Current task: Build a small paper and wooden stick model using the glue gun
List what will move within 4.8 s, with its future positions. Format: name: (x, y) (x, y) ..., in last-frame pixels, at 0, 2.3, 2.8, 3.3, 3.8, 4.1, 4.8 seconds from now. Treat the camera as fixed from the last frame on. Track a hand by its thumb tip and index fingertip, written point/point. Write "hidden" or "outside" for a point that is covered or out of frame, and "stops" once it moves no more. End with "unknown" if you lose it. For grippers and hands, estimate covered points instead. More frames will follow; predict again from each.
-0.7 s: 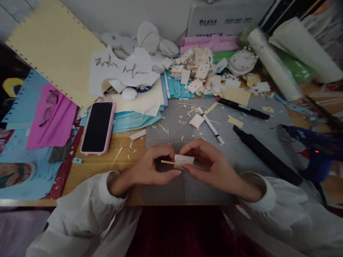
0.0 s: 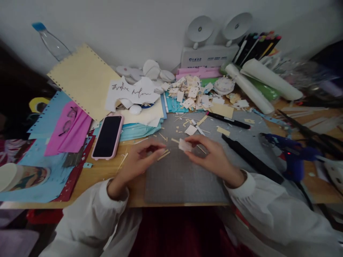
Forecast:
white paper block model with stick arms: (185, 146) (181, 157) stops
short flat wooden stick: (164, 156) (157, 168) (160, 165) (168, 167) stops
blue hot glue gun: (288, 150) (288, 150) (262, 160) (235, 171) (219, 173) (217, 172) (215, 174)
left hand: (164, 152)/(165, 148) (158, 173)/(155, 181) (163, 169)/(161, 170) (166, 171)/(167, 171) stops

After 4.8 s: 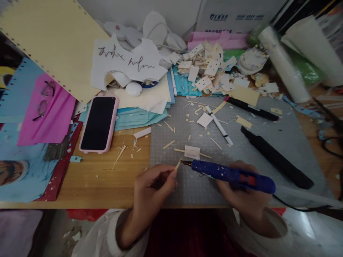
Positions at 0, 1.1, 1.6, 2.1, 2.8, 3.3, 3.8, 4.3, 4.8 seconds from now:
white paper block model with stick arms: (192, 152) (192, 152) (192, 152) (192, 152) (192, 154) (190, 157) (179, 152) (183, 158) (185, 159)
short flat wooden stick: (177, 167) (175, 165) (173, 168) (210, 193) (257, 159) (227, 113) (196, 160) (197, 163) (196, 163)
blue hot glue gun: (236, 177) hidden hidden (326, 157) stops
left hand: (175, 172)/(178, 171) (173, 172)/(174, 171) (174, 173)/(171, 174) (214, 205)/(210, 206) (195, 165)/(199, 157) (191, 159)/(191, 157) (184, 152)/(183, 145) (186, 153)/(183, 149) (188, 155)/(185, 151)

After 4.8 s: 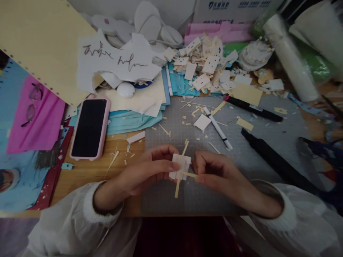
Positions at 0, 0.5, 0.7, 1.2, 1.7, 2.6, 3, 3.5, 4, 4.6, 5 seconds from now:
white paper block model with stick arms: (181, 167) (181, 167) (181, 167) (180, 167) (178, 162) (145, 130) (155, 151) (168, 160) (173, 160) (175, 162) (177, 160)
short flat wooden stick: (190, 175) (191, 175) (191, 174) (189, 173) (192, 177) (154, 146) (160, 172) (171, 172) (179, 171) stops
left hand: (182, 167)/(179, 160) (183, 166)/(179, 161) (183, 166)/(179, 161) (183, 166)/(178, 161) (179, 160)/(177, 155) (141, 125)/(141, 124) (151, 152)/(152, 145) (167, 160)/(166, 154) (173, 162)/(167, 156) (173, 164)/(170, 159) (175, 170)/(175, 159)
right hand: (191, 176)/(208, 180) (192, 176)/(208, 179) (192, 176)/(208, 179) (190, 175)/(204, 178) (193, 165)/(199, 177) (169, 154)/(164, 146) (166, 150)/(166, 148) (180, 175)/(174, 175) (180, 174)/(186, 186) (180, 173)/(186, 184) (181, 171)/(185, 182)

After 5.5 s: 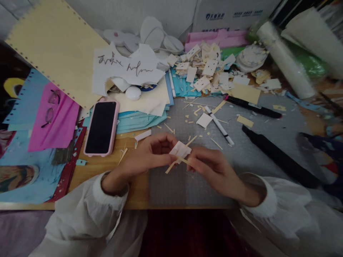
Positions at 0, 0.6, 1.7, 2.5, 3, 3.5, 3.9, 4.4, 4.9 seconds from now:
white paper block model with stick arms: (180, 152) (160, 129) (183, 161) stops
short flat wooden stick: (185, 161) (174, 137) (184, 173) stops
short flat wooden stick: (168, 147) (168, 147) (199, 133) (158, 177) (169, 180) (183, 183) (186, 187) stops
blue hot glue gun: (330, 153) (330, 153) (330, 153) (330, 153) (328, 172) (325, 199) (269, 195) (265, 196) (265, 198)
left hand: (181, 160)/(179, 151) (159, 135)/(159, 129) (182, 160)/(185, 156) (161, 174)/(161, 178) (168, 185)/(170, 185) (179, 191)/(182, 190) (182, 194)/(186, 195) stops
right hand: (189, 158)/(192, 172) (177, 149)/(173, 145) (199, 138)/(200, 138) unknown

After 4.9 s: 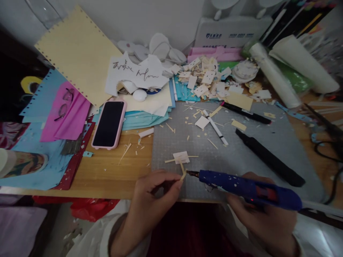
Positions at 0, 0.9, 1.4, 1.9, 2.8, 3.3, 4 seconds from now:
short flat wooden stick: (183, 176) (178, 170) (168, 160) (200, 177) (204, 160) (199, 157) (199, 148)
blue hot glue gun: (252, 189) hidden hidden (322, 156) stops
left hand: (181, 182)/(184, 183) (176, 177)/(179, 174) (173, 168)/(173, 171) (203, 184)/(203, 195) unknown

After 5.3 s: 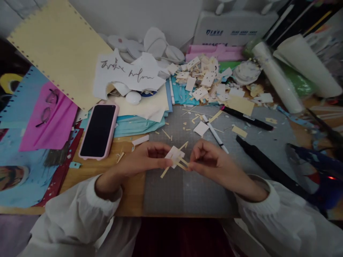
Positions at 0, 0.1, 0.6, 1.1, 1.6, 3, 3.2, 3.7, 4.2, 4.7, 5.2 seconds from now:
white paper block model with stick arms: (175, 156) (175, 157) (175, 157) (173, 161) (173, 160) (176, 163) (176, 163) (176, 164) (176, 165) (175, 170) (175, 170)
short flat wooden stick: (182, 166) (182, 167) (182, 168) (180, 173) (181, 173) (186, 172) (187, 172) (187, 173) (185, 175) (184, 181) (182, 185)
short flat wooden stick: (185, 162) (185, 162) (185, 163) (183, 167) (184, 167) (184, 166) (184, 166) (184, 166) (182, 168) (188, 176) (185, 179)
left hand: (175, 165)/(179, 158) (175, 165)/(178, 159) (175, 160)/(178, 161) (181, 161)/(172, 167) (181, 160)/(173, 167) (178, 162)/(177, 170) (177, 163)/(178, 170) (180, 165)/(178, 169) (180, 166)/(172, 173) (178, 172)/(175, 175) (174, 164)/(173, 166)
right hand: (189, 163)/(199, 159) (188, 164)/(199, 160) (187, 166)/(197, 161) (184, 170)/(194, 163) (183, 162)/(186, 166) (183, 165)/(188, 172) (183, 165)/(187, 172) (183, 167)/(188, 173) (182, 169)/(187, 174) (182, 167)/(183, 169) (208, 145)/(207, 148)

